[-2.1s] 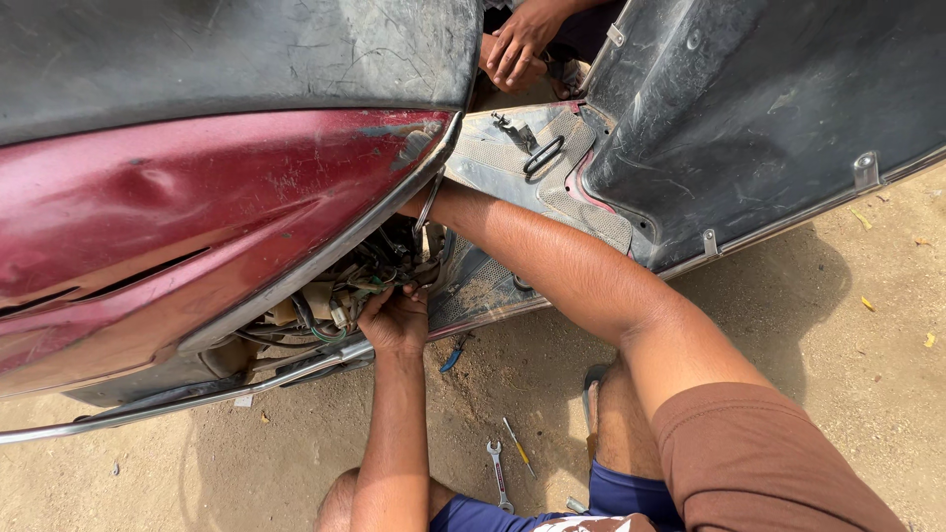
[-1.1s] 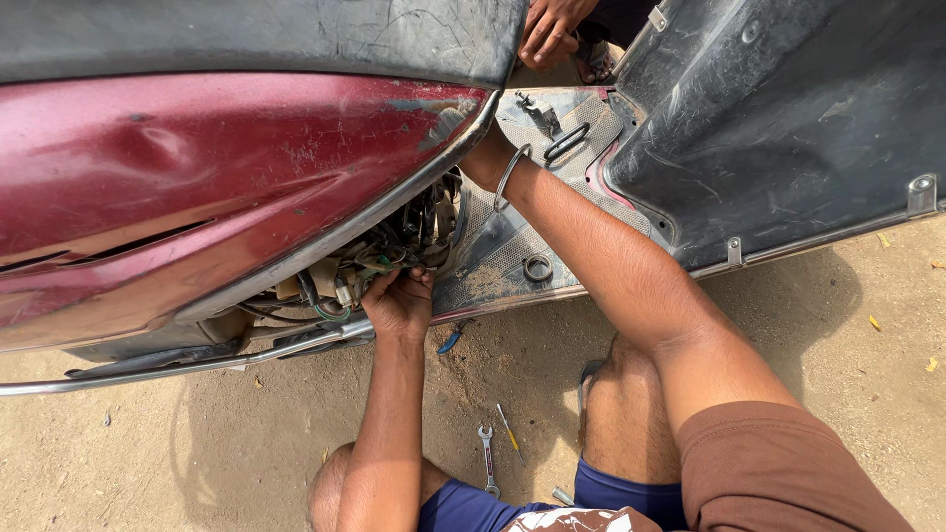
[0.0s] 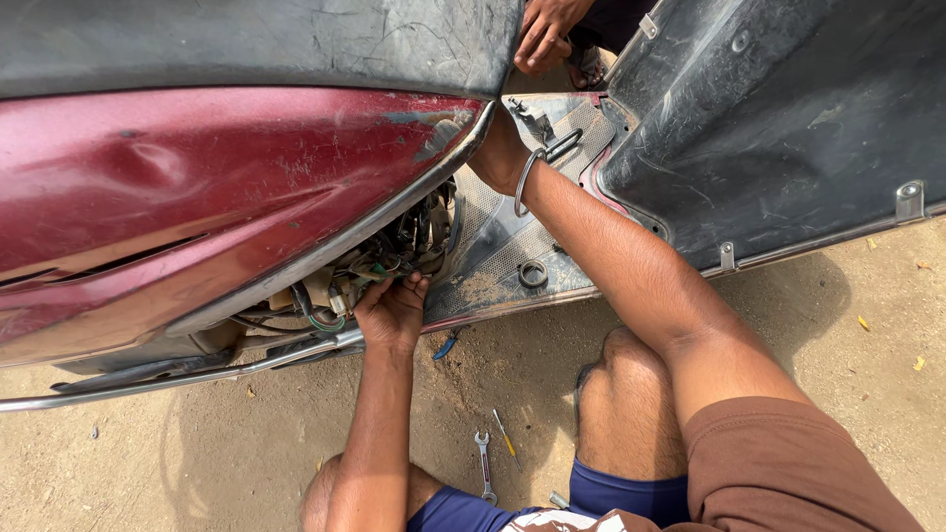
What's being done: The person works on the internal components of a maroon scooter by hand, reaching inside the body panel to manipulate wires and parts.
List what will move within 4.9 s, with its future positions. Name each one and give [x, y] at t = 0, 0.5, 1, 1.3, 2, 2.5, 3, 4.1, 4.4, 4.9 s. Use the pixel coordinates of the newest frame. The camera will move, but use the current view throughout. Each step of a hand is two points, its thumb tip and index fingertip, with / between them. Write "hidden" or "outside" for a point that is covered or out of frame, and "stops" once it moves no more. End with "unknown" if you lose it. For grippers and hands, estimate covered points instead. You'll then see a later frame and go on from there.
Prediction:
green-handled long screwdriver: hidden hidden hidden [573, 210] [564, 219] [564, 219] [564, 219] [564, 219] [554, 224] [412, 223]
left hand: [389, 276]/[390, 261] [390, 274]/[394, 258] [386, 279]/[391, 263] [385, 276]/[392, 259] [392, 271]/[403, 256] [390, 271]/[405, 252] [394, 270]/[408, 251] [398, 274]/[417, 258] [399, 279]/[411, 259] [388, 282]/[396, 263]
right hand: [451, 113]/[438, 108] [440, 123]/[427, 110] [432, 158]/[419, 159] [484, 212]/[505, 206] [405, 221]/[406, 222] [412, 218]/[416, 222] [428, 222]/[424, 223] [446, 218]/[444, 214] [496, 227]/[510, 218] [443, 224]/[428, 200]

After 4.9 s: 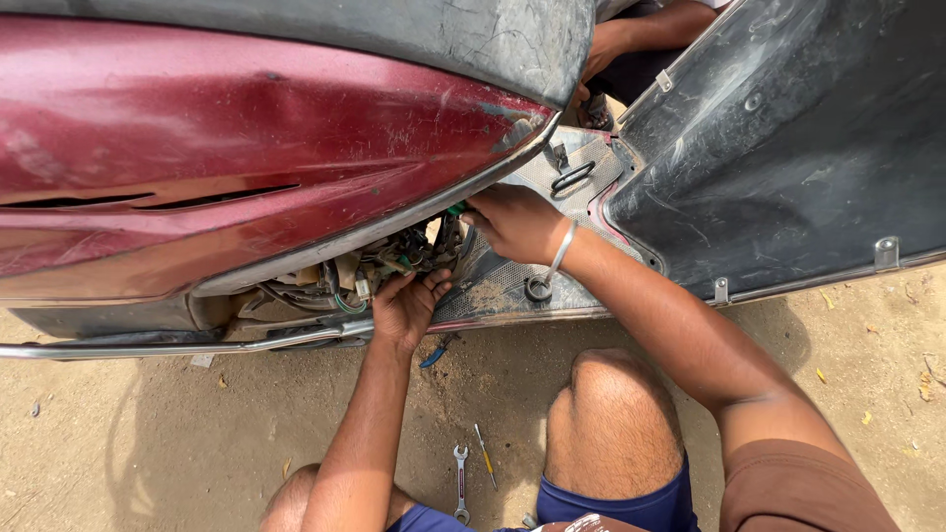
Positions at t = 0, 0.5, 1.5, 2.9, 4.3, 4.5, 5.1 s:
left hand: [410, 270]/[418, 254] [411, 265]/[417, 248] [412, 263]/[420, 243] [416, 265]/[417, 245] [409, 304]/[399, 300] [407, 262]/[401, 250] [349, 170]/[336, 155]
right hand: [475, 220]/[464, 196] [387, 152]/[379, 140] [385, 162]/[378, 150] [390, 162]/[383, 151] [389, 151]/[383, 140] [380, 156]/[373, 145] [437, 176]/[433, 187]

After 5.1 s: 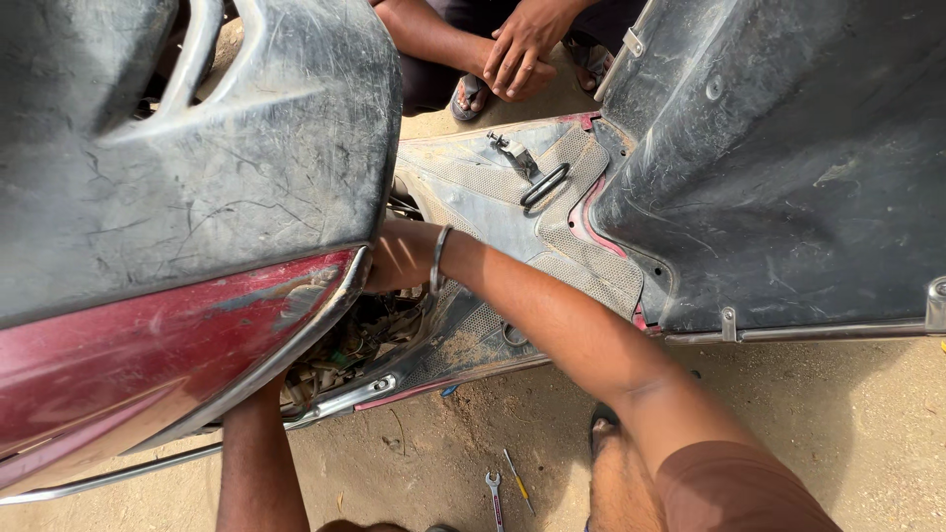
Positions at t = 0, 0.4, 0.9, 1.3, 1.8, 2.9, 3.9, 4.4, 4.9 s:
left hand: [262, 304]/[245, 293] [277, 317]/[261, 307] [282, 314]/[266, 302] [279, 307]/[263, 296] [278, 305]/[263, 292] [280, 292]/[264, 279] [268, 271]/[252, 258] [271, 262]/[253, 247] [297, 290]/[279, 278]
right hand: [365, 271]/[368, 278] [426, 297]/[426, 297] [423, 310]/[430, 314] [418, 311]/[432, 312] [419, 317]/[433, 317] [411, 318]/[425, 316] [412, 312]/[413, 310] [389, 317]/[400, 308] [404, 309]/[412, 307]

